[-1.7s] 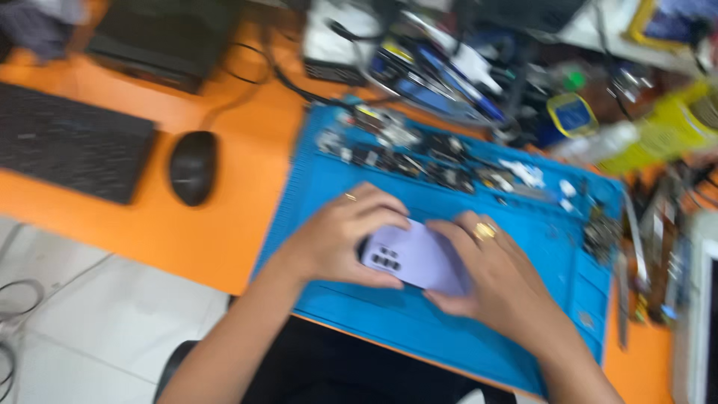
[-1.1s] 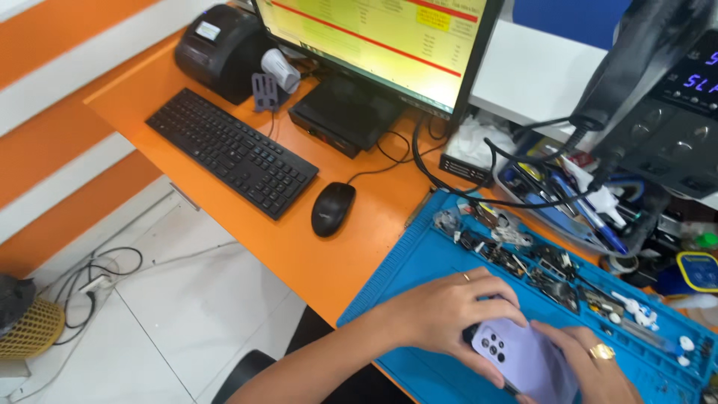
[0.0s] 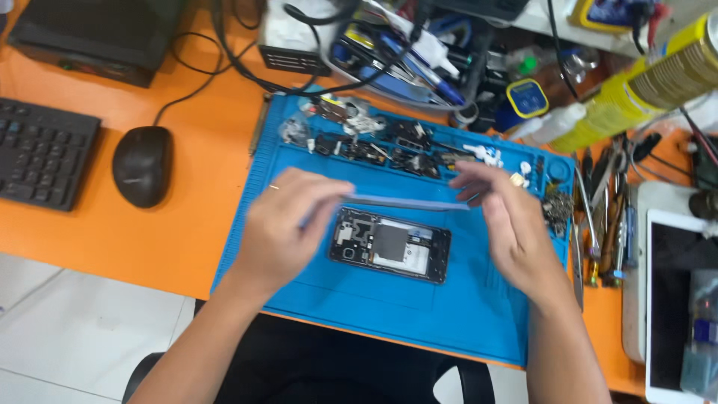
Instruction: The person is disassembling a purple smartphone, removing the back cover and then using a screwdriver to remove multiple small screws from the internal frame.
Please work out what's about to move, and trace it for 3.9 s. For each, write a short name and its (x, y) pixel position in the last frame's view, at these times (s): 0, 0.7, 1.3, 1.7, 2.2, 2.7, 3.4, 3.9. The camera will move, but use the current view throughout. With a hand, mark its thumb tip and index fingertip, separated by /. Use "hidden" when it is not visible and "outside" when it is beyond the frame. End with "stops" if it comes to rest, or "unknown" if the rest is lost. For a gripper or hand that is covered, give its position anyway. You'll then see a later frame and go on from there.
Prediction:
purple phone back cover: (402, 203) (342, 187) (374, 236) (367, 231) (297, 221) (226, 219) (277, 227) (284, 231)
left hand: (343, 204)/(352, 193) (281, 181)/(287, 164) (286, 227)/(309, 220) (298, 245)/(310, 206) (214, 222)/(227, 188) (183, 269)/(163, 263) (257, 246)/(249, 242) (298, 156)/(298, 144)
right hand: (490, 200)/(457, 172) (390, 285)/(403, 221) (431, 218)/(415, 230) (431, 219)/(418, 199) (412, 231)/(398, 195) (379, 289)/(382, 212) (382, 283)/(380, 205) (388, 274)/(373, 217)

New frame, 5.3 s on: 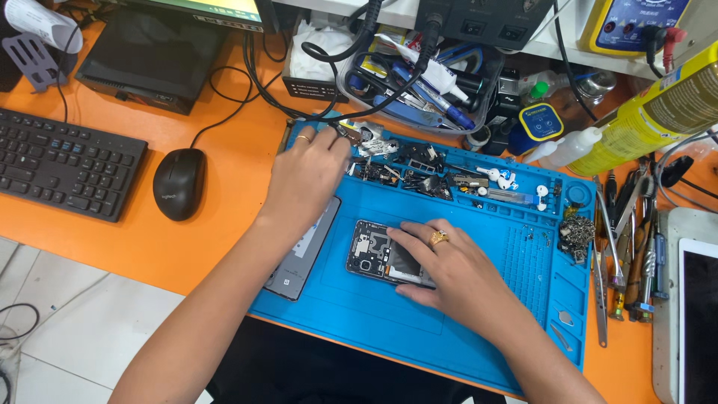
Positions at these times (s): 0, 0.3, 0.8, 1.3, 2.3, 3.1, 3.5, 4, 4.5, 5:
small white plastic piece: hidden hidden hidden (354, 146) (404, 247) (410, 326) hidden hidden hidden hidden
left hand: (341, 156)/(338, 157) (358, 175)/(335, 162) (349, 164)/(340, 174) (356, 157)/(358, 155) (399, 241)/(402, 249) (406, 334)/(409, 332) (370, 324)/(385, 314) (320, 299)/(331, 293) (285, 271)/(288, 257) (286, 266)/(285, 251)
right hand: (400, 295)/(390, 236) (400, 295)/(390, 237) (401, 297)/(391, 237) (403, 298)/(394, 243) (404, 276)/(414, 227) (410, 327)/(413, 332) (551, 200)/(554, 200) (551, 188)/(559, 188) (564, 186)/(564, 177) (537, 190)/(574, 209)

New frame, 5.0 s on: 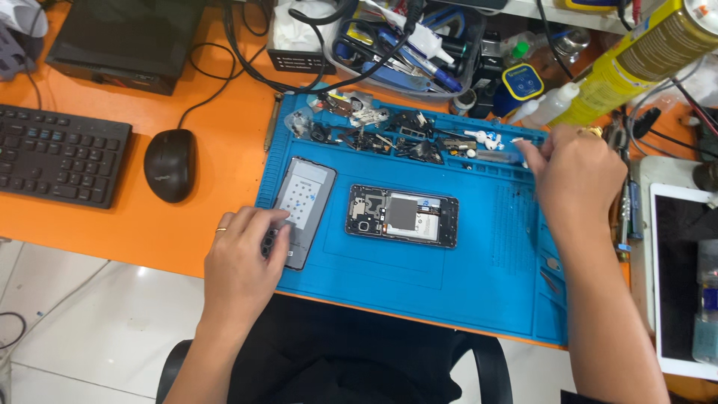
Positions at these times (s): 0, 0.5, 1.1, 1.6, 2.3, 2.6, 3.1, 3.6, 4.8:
purple phone back cover: (297, 213) (297, 213) (297, 213) (297, 213) (297, 213) (297, 213) (297, 213) (302, 212) (233, 176)
small metal screwdriver: (271, 122) (271, 122) (272, 115) (250, 190) (259, 247) (253, 261) (268, 255) (278, 219) (273, 227)
left hand: (287, 236)/(284, 222) (248, 153)/(254, 150) (270, 132)/(258, 144) (257, 206)/(267, 195) (276, 260)/(281, 249) (269, 273)/(274, 262) (280, 267)/(277, 269) (316, 260)/(265, 240) (276, 219)/(257, 241)
right hand: (520, 149)/(554, 164) (526, 143)/(529, 133) (519, 154)/(518, 147) (439, 211)/(438, 196) (461, 173)/(456, 174) (463, 172)/(452, 169) (551, 142)/(553, 130) (473, 185)/(490, 184) unknown

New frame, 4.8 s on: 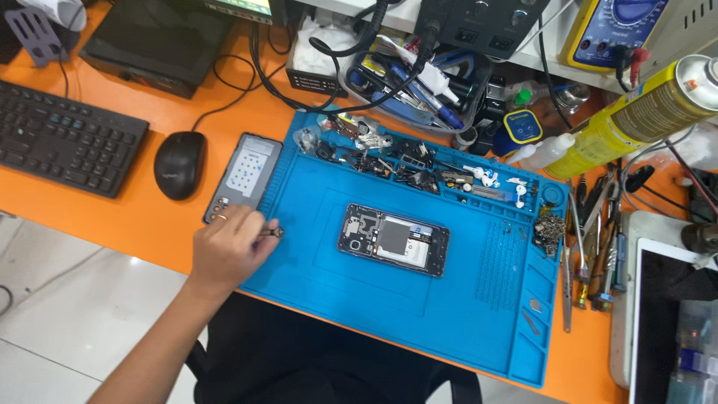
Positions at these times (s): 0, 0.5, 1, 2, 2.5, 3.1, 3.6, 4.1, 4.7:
small metal screwdriver: (270, 232) (258, 228) (262, 231) (322, 195) (342, 196) (333, 189) (329, 180) (337, 167) (332, 167)
left hand: (274, 225)/(253, 244) (267, 226)/(250, 243) (268, 228)/(249, 243) (334, 196)/(327, 213) (349, 201)/(353, 200) (340, 197)/(350, 192) (347, 188)/(351, 176) (355, 188)/(338, 142) (343, 188)/(336, 141)

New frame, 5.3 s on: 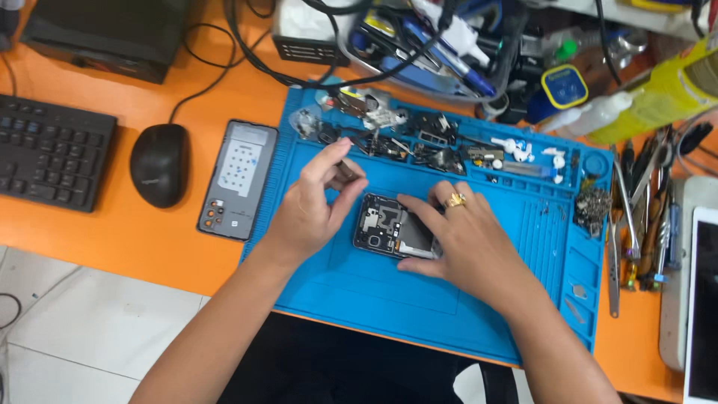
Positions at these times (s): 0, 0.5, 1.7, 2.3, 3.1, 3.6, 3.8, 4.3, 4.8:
smartphone body: (408, 230) (420, 227) (417, 230) (424, 231) (422, 230) (420, 230) (410, 229) (400, 238) (398, 232)
small metal screwdriver: (344, 171) (357, 176) (367, 188) (365, 181) (369, 183) (373, 183) (363, 181) stops
left hand: (364, 192)/(348, 150) (369, 196)/(359, 157) (386, 200)/(376, 173) (377, 196)/(375, 165) (377, 197)/(379, 167) (373, 197)/(383, 166) (366, 195)/(377, 160) (365, 198)/(377, 164) (360, 198)/(376, 164)
right hand: (400, 273)/(402, 202) (399, 275)/(407, 196) (409, 275)/(412, 202) (409, 275)/(412, 201) (409, 275)/(411, 201) (411, 275)/(412, 201) (409, 272)/(406, 199) (418, 267)/(415, 200) (411, 272)/(409, 201)

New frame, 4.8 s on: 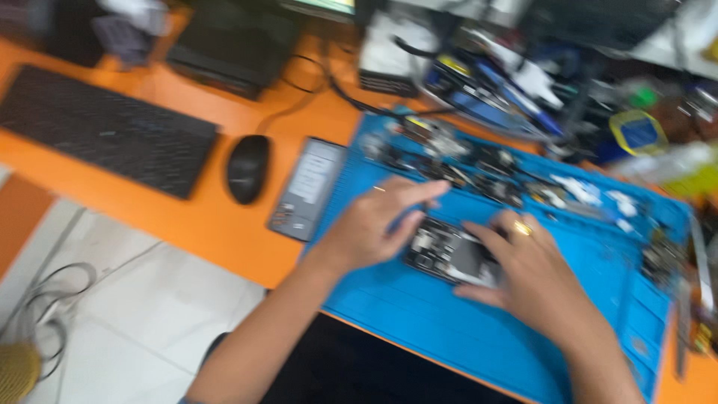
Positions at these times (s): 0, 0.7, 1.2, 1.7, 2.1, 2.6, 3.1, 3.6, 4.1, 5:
small metal screwdriver: (429, 205) (426, 184) (448, 214) (450, 226) (449, 225) (446, 225) (410, 189) (407, 194) (420, 208) (450, 214)
left hand: (423, 220)/(444, 190) (417, 206)/(437, 189) (419, 231)/(436, 222) (414, 220)/(432, 222) (413, 217)/(431, 221) (413, 228)/(426, 223) (401, 192)/(395, 191) (417, 200)/(431, 190) (438, 223)/(429, 190) (445, 225)/(472, 198)

